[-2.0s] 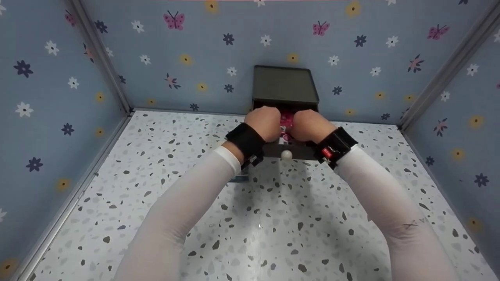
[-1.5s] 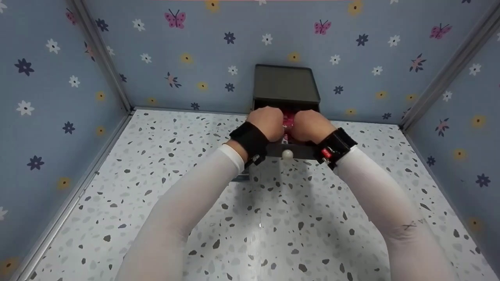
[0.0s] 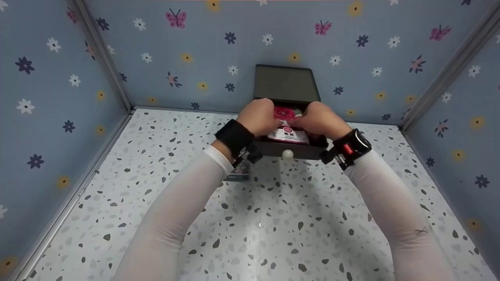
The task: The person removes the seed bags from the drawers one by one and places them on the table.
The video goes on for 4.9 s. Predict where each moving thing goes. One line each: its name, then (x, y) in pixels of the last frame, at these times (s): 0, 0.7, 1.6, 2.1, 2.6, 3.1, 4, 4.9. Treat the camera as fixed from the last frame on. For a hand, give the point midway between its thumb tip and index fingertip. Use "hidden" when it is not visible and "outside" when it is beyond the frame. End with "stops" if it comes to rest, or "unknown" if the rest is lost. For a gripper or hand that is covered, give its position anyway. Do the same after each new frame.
pink flower seed packet: (287, 125) (281, 124) (256, 124) (234, 125) (216, 127) (205, 132) (202, 145) (196, 157)
left hand: (268, 118) (259, 120) (237, 116) (214, 117) (195, 117) (186, 123) (183, 139) (178, 151)
right hand: (291, 123) (289, 126) (261, 123) (239, 127) (223, 132) (215, 139) (208, 149) (204, 156)

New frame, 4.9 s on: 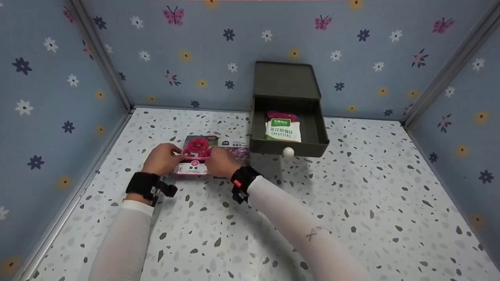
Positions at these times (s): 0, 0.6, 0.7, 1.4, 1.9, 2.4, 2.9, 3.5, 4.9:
left hand: (178, 150) (179, 153) (179, 153) (176, 152) (180, 145) (193, 128) (213, 113) (245, 108) (267, 122)
right hand: (205, 154) (205, 162) (206, 163) (201, 166) (192, 150) (204, 134) (240, 117) (288, 115) (293, 126)

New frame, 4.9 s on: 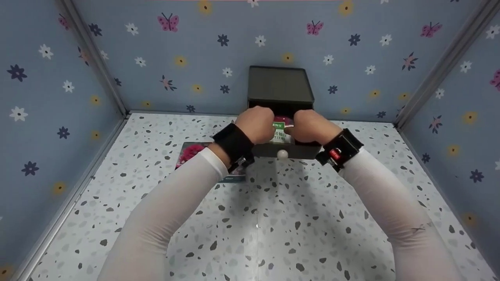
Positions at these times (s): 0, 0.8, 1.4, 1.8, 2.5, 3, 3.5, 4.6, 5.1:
green and white seed packet: (280, 130) (282, 132) (282, 131) (282, 128) (280, 126) (277, 130) (271, 132) (237, 125) (209, 128)
left hand: (261, 125) (264, 133) (266, 131) (264, 121) (258, 118) (259, 127) (258, 127) (223, 114) (196, 117)
right hand: (287, 129) (286, 133) (286, 131) (291, 126) (291, 125) (290, 129) (282, 133) (249, 126) (222, 129)

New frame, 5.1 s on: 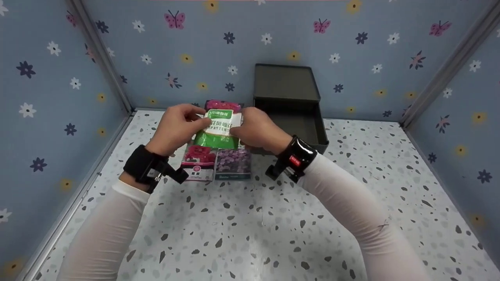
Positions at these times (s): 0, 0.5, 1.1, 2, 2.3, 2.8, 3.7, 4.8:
green and white seed packet: (220, 125) (202, 134) (190, 152) (174, 158) (167, 158) (164, 160) (167, 159) (168, 159)
left hand: (202, 114) (188, 124) (176, 142) (159, 149) (152, 149) (148, 150) (150, 150) (187, 130)
right hand: (229, 127) (211, 139) (195, 150) (178, 162) (170, 167) (164, 170) (163, 174) (243, 166)

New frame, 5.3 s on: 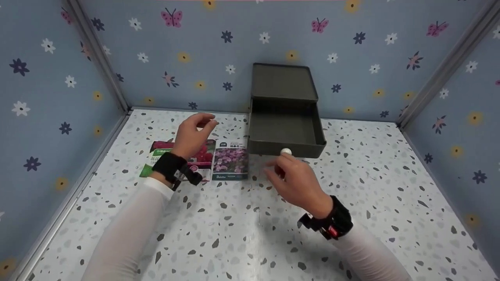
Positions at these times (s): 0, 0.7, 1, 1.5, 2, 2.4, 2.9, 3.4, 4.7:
dark olive drawer with white knob: (286, 130) (286, 130) (286, 130) (286, 130) (286, 130) (286, 130) (286, 130) (285, 115) (284, 108)
left hand: (210, 116) (248, 94) (254, 90) stops
right hand: (261, 166) (274, 155) (277, 152) (276, 152) (278, 151) (278, 146) (278, 136) (276, 123) (276, 108)

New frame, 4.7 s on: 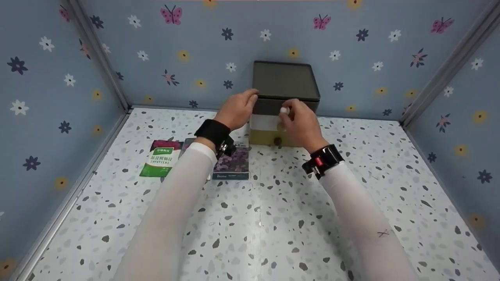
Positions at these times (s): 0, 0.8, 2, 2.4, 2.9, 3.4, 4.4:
white drawer with yellow knob: (273, 123) (273, 123) (273, 123) (277, 124) (278, 127) (281, 131) (282, 139)
right hand: (277, 107) (277, 106) (274, 125) (274, 124) (275, 127) (276, 137) (275, 154)

